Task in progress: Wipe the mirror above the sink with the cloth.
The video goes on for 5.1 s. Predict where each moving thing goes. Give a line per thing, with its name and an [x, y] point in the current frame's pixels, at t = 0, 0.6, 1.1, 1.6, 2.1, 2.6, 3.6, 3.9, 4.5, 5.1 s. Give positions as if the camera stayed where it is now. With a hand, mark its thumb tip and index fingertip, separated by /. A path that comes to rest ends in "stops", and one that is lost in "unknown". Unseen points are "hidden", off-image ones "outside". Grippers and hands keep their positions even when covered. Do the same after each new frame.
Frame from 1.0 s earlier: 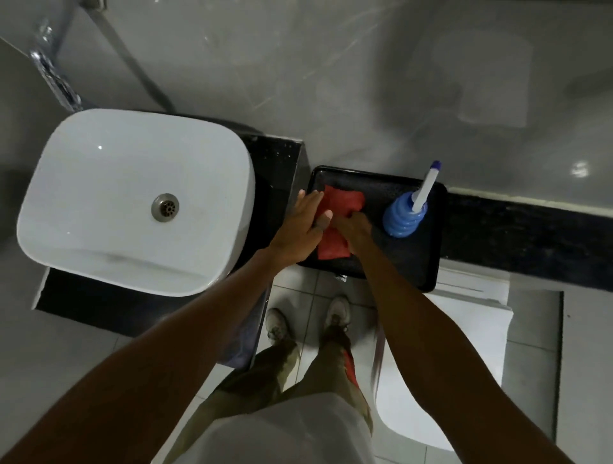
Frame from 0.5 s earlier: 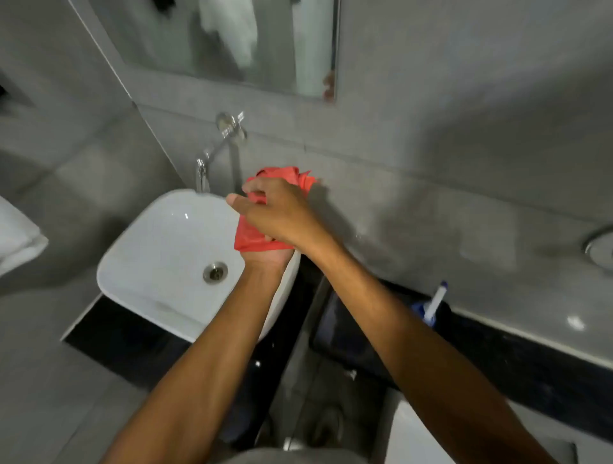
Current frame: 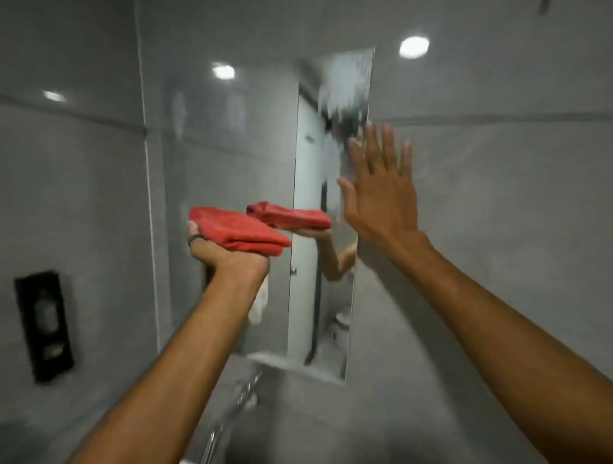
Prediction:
red cloth: [239, 231] [334, 79] [327, 85] [340, 89] [337, 173] [331, 331] [336, 87] [283, 101] [175, 105] [189, 216]
left hand: [192, 220]/[224, 205] [364, 69]/[342, 29] [357, 76]/[334, 38] [374, 88]/[355, 44] [366, 174]/[349, 141] [358, 354]/[347, 319] [369, 90]/[351, 44] [313, 107]/[294, 70] [187, 94]/[167, 68] [206, 211]/[191, 189]
right hand: [342, 176]/[357, 133] [378, 114]/[397, 67] [383, 112]/[406, 69] [384, 126]/[404, 84] [376, 145]/[395, 106] [362, 284]/[369, 249] [368, 109]/[386, 64] [291, 129]/[299, 90] [218, 130]/[225, 95] [205, 214]/[208, 179]

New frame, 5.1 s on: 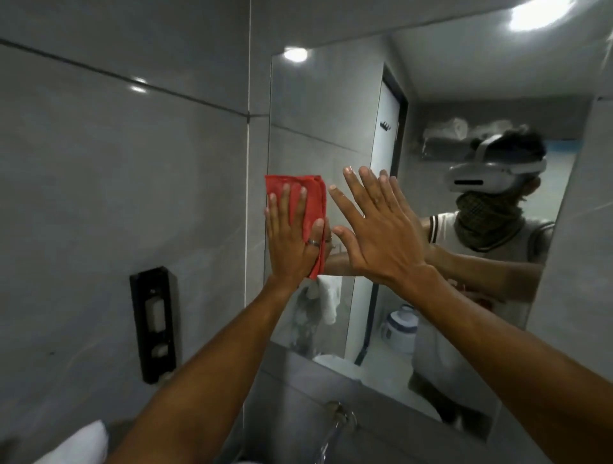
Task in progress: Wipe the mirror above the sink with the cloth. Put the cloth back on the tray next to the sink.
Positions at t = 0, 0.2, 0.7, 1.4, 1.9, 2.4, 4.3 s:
red cloth: [296, 222] [281, 286] [310, 322] [411, 343] [381, 208] [467, 387] outside
left hand: [318, 218]/[298, 191] [298, 286]/[282, 257] [329, 327]/[305, 298] [436, 343]/[408, 308] [404, 192]/[364, 173] [502, 408]/[492, 365] outside
right hand: [334, 226]/[336, 182] [336, 282]/[333, 240] [402, 337]/[394, 296] [506, 335]/[497, 284] [576, 287]/[587, 231] [590, 351]/[588, 297] outside

